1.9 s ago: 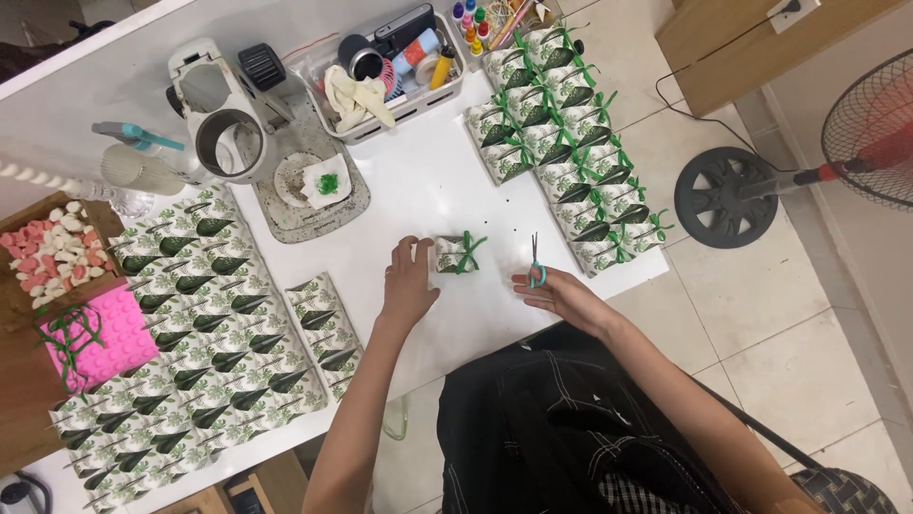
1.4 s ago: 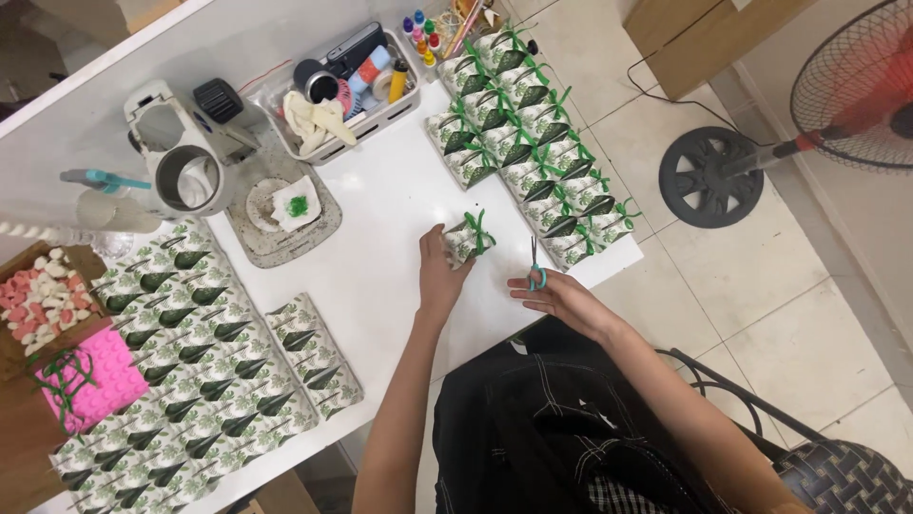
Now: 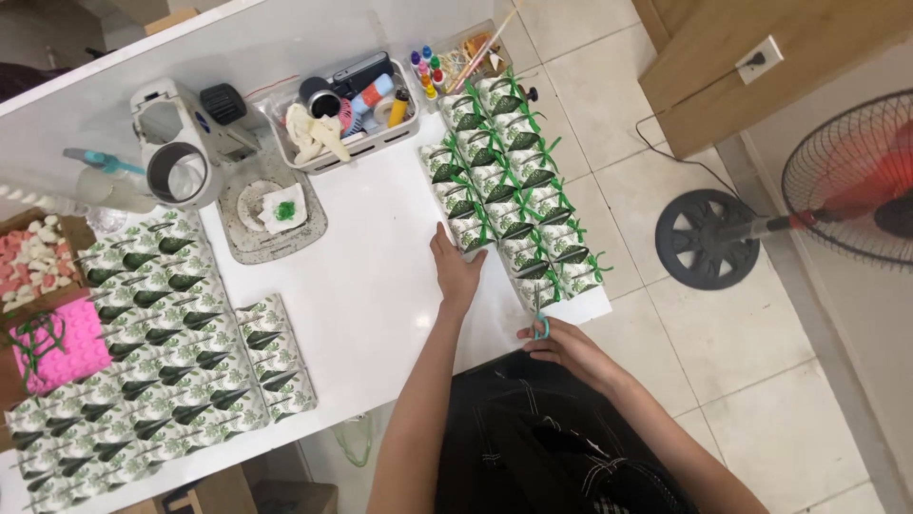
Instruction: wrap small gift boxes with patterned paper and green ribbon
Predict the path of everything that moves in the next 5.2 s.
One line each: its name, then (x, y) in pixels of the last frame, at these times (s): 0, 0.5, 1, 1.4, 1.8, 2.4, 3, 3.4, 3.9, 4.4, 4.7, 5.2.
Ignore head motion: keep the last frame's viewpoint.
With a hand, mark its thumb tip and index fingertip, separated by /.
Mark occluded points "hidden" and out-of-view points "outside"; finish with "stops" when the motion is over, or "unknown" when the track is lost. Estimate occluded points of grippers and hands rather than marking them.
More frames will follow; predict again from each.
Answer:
small teal-handled scissors: (539, 320) (470, 319) (394, 286) (343, 244) (354, 221) stops
leaf-patterned gift box: (261, 318) (261, 318) (261, 318) (261, 318) (255, 305) (300, 292) (367, 314) (364, 309) (360, 302) stops
bunch of green ribbons: (40, 344) (40, 344) (40, 344) (40, 344) (40, 344) (40, 344) (40, 344) (40, 344) (40, 344) (92, 321) (77, 308) outside
left hand: (483, 250)/(437, 221) (456, 319)/(412, 300) (401, 344)/(364, 333) (290, 341)/(266, 329) (286, 305)/(224, 284) (312, 307)/(260, 262) (380, 338)/(347, 289) (152, 364)/(120, 372) (112, 311)/(49, 314) (112, 308)/(110, 311) (86, 308)/(85, 305) outside
right hand: (541, 323)/(528, 328) (480, 329)/(484, 330) (404, 296)/(406, 292) (354, 252)/(360, 238) (363, 226)/(365, 213) (368, 262)/(373, 243) (403, 316)/(398, 305) (299, 357)/(293, 353) (288, 353)/(291, 349) stops

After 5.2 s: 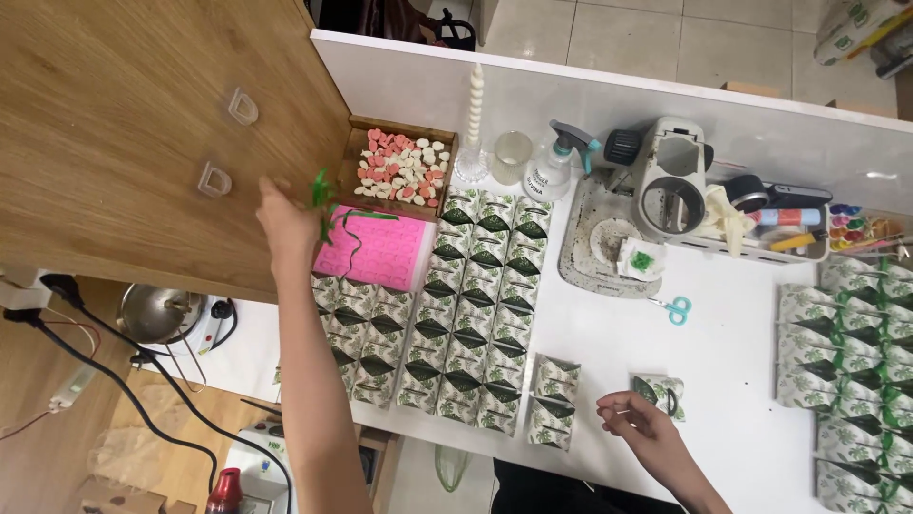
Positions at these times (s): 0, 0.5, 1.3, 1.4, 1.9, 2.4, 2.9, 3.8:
bunch of green ribbons: (325, 207) (362, 242) (498, 229) (583, 244) (806, 279) (736, 293) (746, 308) (746, 308)
left hand: (324, 201)/(287, 188) (366, 250)/(356, 254) (502, 232)/(494, 223) (585, 242)/(579, 228) (827, 283)/(812, 274) (735, 291)/(741, 260) (776, 425)/(768, 408) outside
right hand: (609, 414)/(603, 410) (632, 454)/(625, 447) (677, 447)/(665, 436) (688, 445)/(676, 432) (811, 495)/(791, 486) (834, 487)/(813, 474) (782, 347)/(791, 327) outside

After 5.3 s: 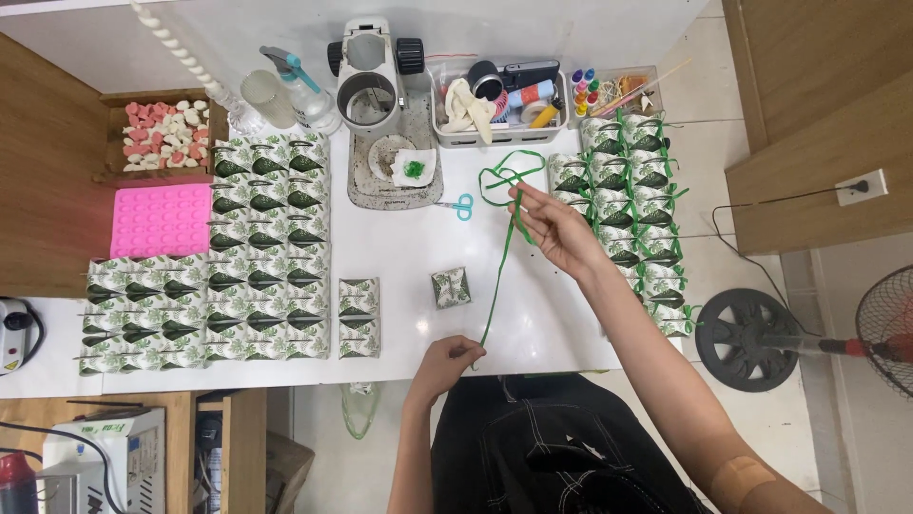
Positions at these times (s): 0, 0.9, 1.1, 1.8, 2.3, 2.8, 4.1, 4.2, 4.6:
green ribbon strand: (505, 254) (503, 283) (506, 281) (498, 275) (484, 282) (477, 278) (469, 284) (470, 284) (467, 290)
left hand: (481, 351)/(482, 352) (523, 367)/(517, 370) (525, 358)/(511, 345) (443, 304)/(435, 285) (452, 302)/(443, 281) (453, 302)/(442, 281) (454, 297)/(449, 284) (454, 295)/(449, 286) (431, 305)/(427, 304)
right hand: (537, 210)/(519, 187) (495, 219)/(490, 221) (493, 237)/(488, 240) (499, 272)/(498, 273) (485, 279)/(484, 282) (475, 283)/(486, 275) (462, 288)/(461, 285) (461, 290)/(460, 285) (495, 284)/(492, 274)

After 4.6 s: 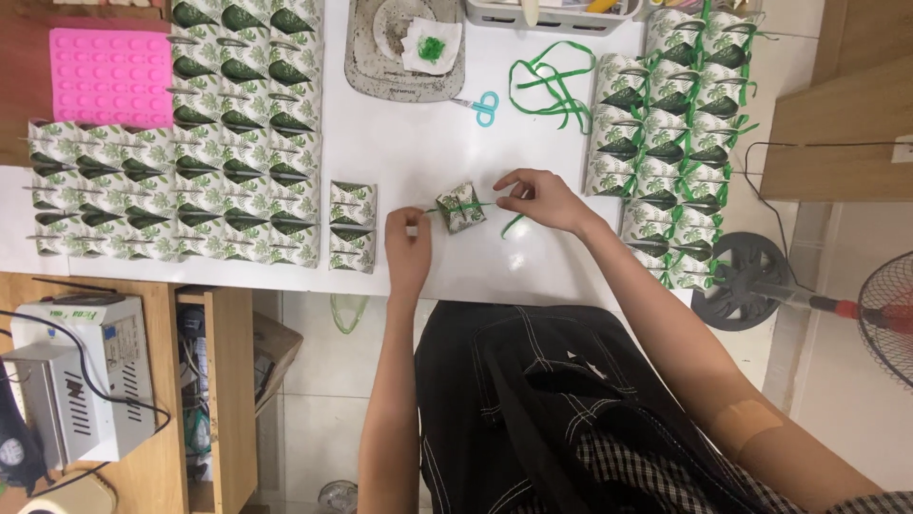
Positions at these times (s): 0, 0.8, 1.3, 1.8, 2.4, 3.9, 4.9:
green ribbon strand: (468, 206) (472, 217) (484, 219) (479, 247) (478, 240) (475, 243) (473, 249)
left hand: (426, 219)/(422, 216) (382, 246)/(385, 255) (460, 244)/(456, 229) (494, 242)/(481, 221) (481, 235)/(482, 222) (490, 255)/(486, 249) (443, 298)/(444, 291)
right hand: (501, 202)/(498, 190) (544, 237)/(538, 223) (523, 213)/(510, 187) (503, 241)/(483, 206) (497, 257)/(494, 228) (513, 210)/(501, 209) (514, 196)/(509, 197)

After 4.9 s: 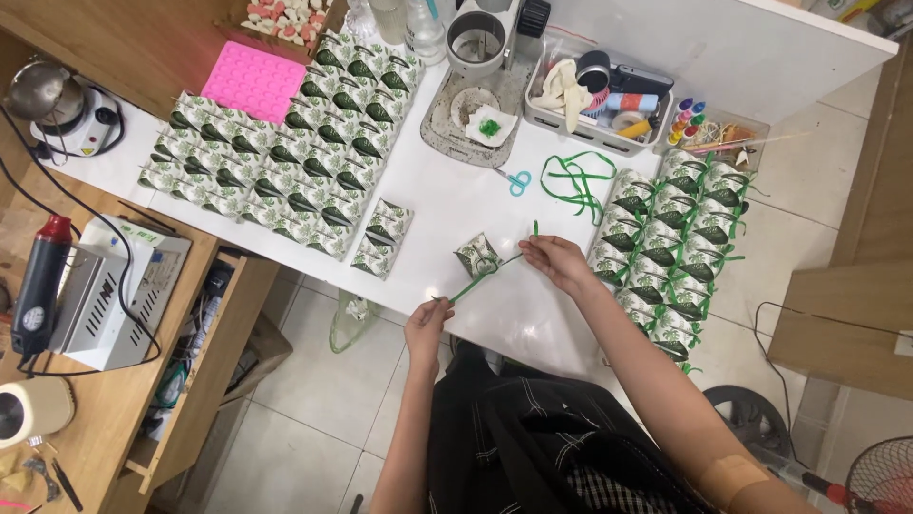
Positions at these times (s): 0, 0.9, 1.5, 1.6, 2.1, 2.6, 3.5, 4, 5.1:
leaf-patterned gift box: (478, 257) (478, 257) (478, 257) (471, 235) (493, 238) stops
green ribbon strand: (485, 273) (476, 269) (489, 252) (490, 252) (487, 256) (489, 254) (492, 254) (494, 257) (503, 267)
left hand: (444, 304)/(447, 301) (407, 298)/(408, 299) (473, 275)/(445, 250) (490, 277)/(460, 246) (468, 271)/(474, 276) (480, 273)/(495, 280) (486, 255)/(489, 249) (484, 256)/(483, 251) (498, 269)/(501, 261)
right hand: (534, 238)/(529, 240) (545, 228)/(540, 230) (522, 253)/(526, 223) (508, 261)/(507, 228) (515, 252)/(509, 271) (511, 260)/(506, 260) (502, 255)/(495, 245) (502, 253)/(500, 248) (501, 257)/(501, 263)

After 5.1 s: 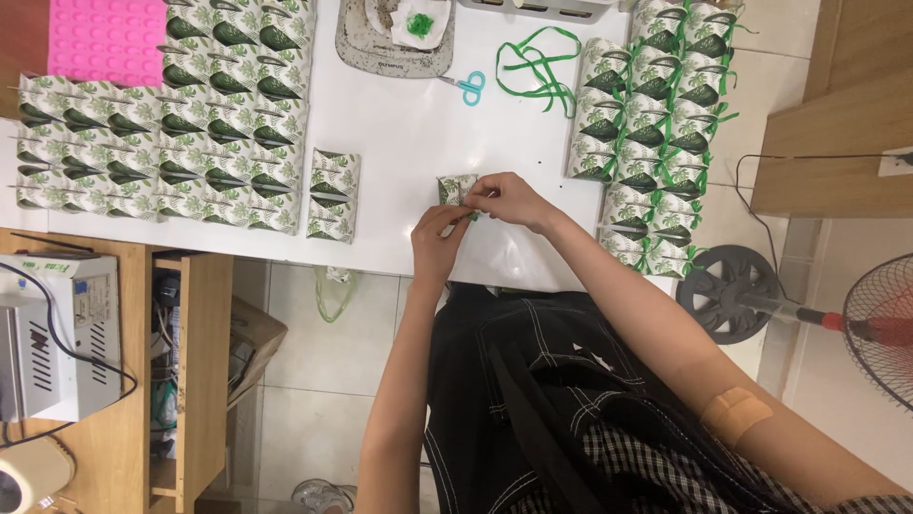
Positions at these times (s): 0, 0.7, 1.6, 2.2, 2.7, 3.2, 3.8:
left hand: (467, 218)/(469, 209) (465, 213)/(463, 206) (460, 226)/(457, 217) (458, 223)/(456, 221) (461, 227)/(460, 224) (456, 220)/(455, 216) (446, 218)/(445, 217)
right hand: (467, 200)/(468, 206) (476, 206)/(478, 208) (474, 218)/(466, 202) (472, 214)/(465, 203) (473, 222)/(475, 215) (481, 214)/(478, 207) (482, 220)/(484, 216)

